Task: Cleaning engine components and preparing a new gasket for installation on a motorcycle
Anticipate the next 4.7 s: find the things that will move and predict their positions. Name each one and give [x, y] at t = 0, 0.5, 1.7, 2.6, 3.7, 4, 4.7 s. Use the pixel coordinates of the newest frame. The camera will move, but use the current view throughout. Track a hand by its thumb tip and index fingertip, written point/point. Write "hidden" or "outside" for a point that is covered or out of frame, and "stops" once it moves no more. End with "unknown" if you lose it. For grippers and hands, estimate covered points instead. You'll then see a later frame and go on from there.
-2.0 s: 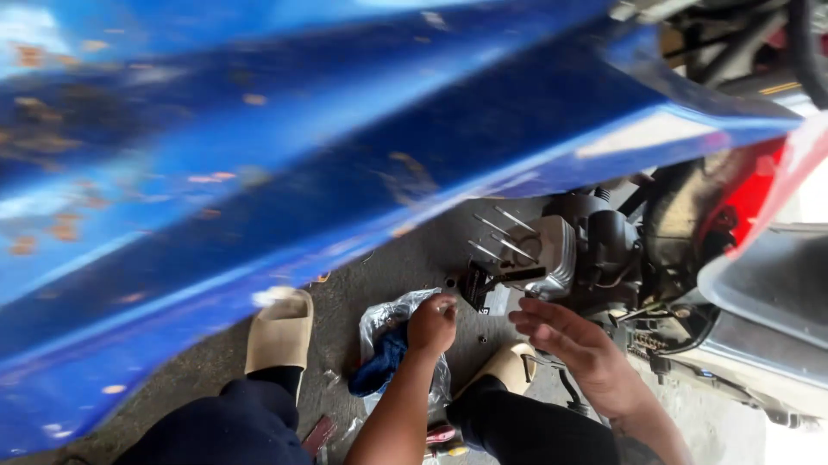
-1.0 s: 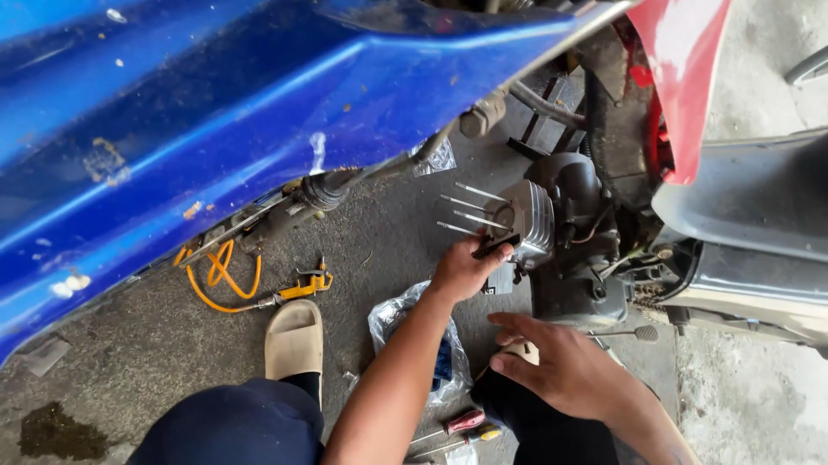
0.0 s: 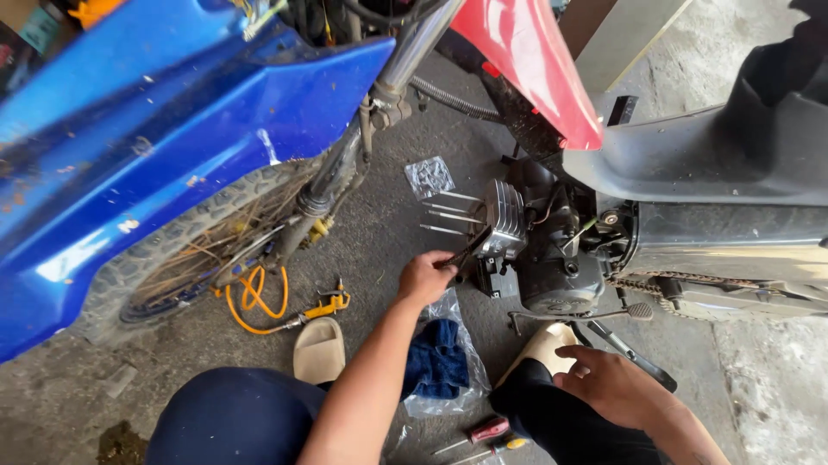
blue cloth rag: [436, 362] [436, 362] [436, 362] [436, 362] [441, 341] [438, 373] [529, 375]
dark engine timing chain: [466, 253] [454, 241] [476, 250] stops
left hand: [454, 266]/[449, 258] [431, 244]/[430, 239] [381, 383]/[376, 339] [400, 281]/[444, 280] [422, 343]/[438, 319] [438, 355]/[433, 301] [496, 443]/[510, 400]
right hand: [562, 378]/[559, 358] [544, 370]/[544, 346] [557, 367]/[542, 350] outside/[782, 367] [438, 374]/[444, 362] [455, 398]/[456, 394] [532, 373]/[502, 379]

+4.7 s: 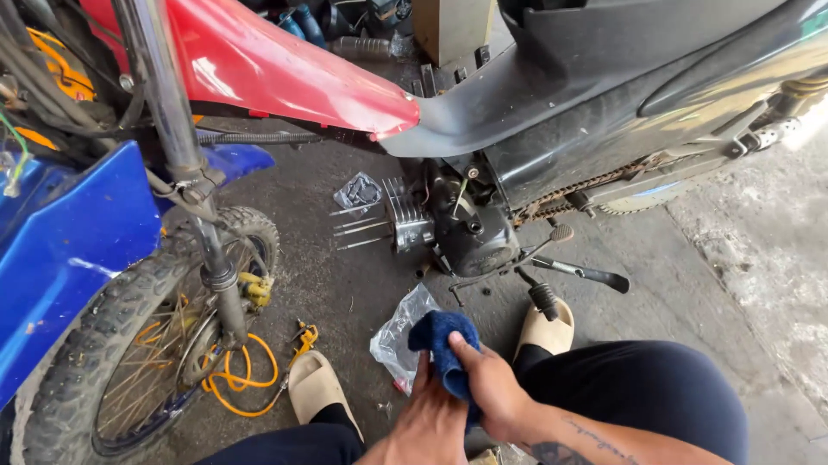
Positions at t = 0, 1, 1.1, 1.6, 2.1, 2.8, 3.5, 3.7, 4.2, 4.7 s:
blue cloth rag: [445, 346] [446, 309] [459, 293] [435, 298] [394, 352] [397, 394] [391, 402] [434, 388] [359, 248] [321, 292]
left hand: [468, 415]/[468, 371] [309, 320]/[392, 275] [298, 320]/[385, 276] [334, 322]/[441, 310] [432, 347]/[441, 331] [404, 374]/[391, 288] [375, 377]/[397, 316] [337, 354]/[306, 298] [333, 368]/[304, 307] [332, 344]/[306, 292]
right hand: [458, 341]/[438, 358] [439, 317]/[436, 293] [462, 283]/[459, 272] [426, 299]/[429, 290] [388, 358]/[393, 319] [390, 391]/[391, 378] [394, 438]/[403, 425] [426, 415]/[438, 391] [381, 276]/[378, 240] [344, 310]/[328, 289]

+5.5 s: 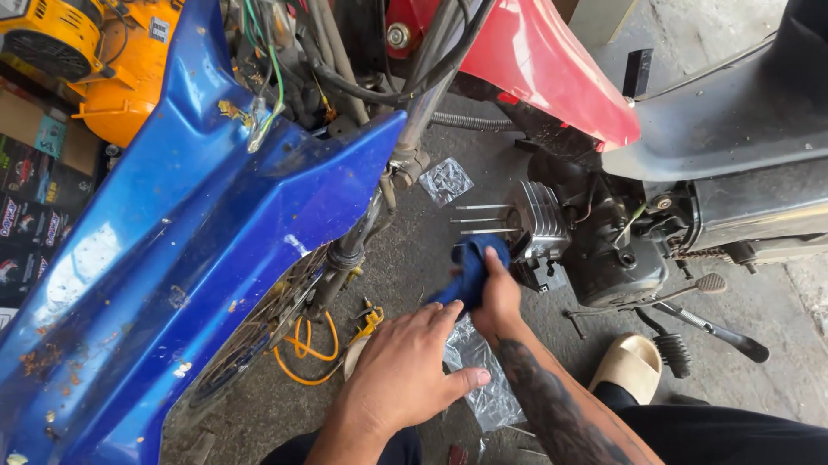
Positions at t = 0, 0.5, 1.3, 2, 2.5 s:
blue cloth rag: [474, 267] [466, 277] [410, 255] [409, 247] [459, 216]
left hand: [478, 376]/[447, 307] [471, 375]/[442, 310] [485, 382]/[458, 308] [488, 381]/[461, 332] [483, 379]/[455, 332]
right hand: [491, 252]/[469, 257] [484, 264]/[483, 267] [410, 287]/[413, 278] [397, 278]/[404, 278] [486, 217]/[480, 211]

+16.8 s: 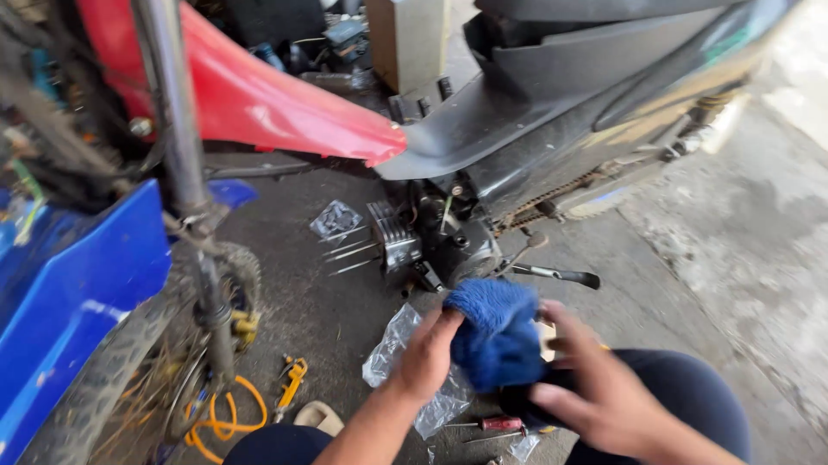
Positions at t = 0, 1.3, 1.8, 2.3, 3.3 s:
blue cloth rag: [495, 332] [502, 364] [486, 368] [481, 379] [467, 374]
left hand: [471, 323]/[493, 328] [366, 415]/[337, 392] [398, 405]/[372, 375] [394, 416]/[370, 383] [395, 427]/[371, 403]
right hand: [563, 364]/[564, 299] [504, 400]/[502, 368] [499, 396]/[504, 362] [483, 387]/[494, 370] [476, 386]/[473, 361]

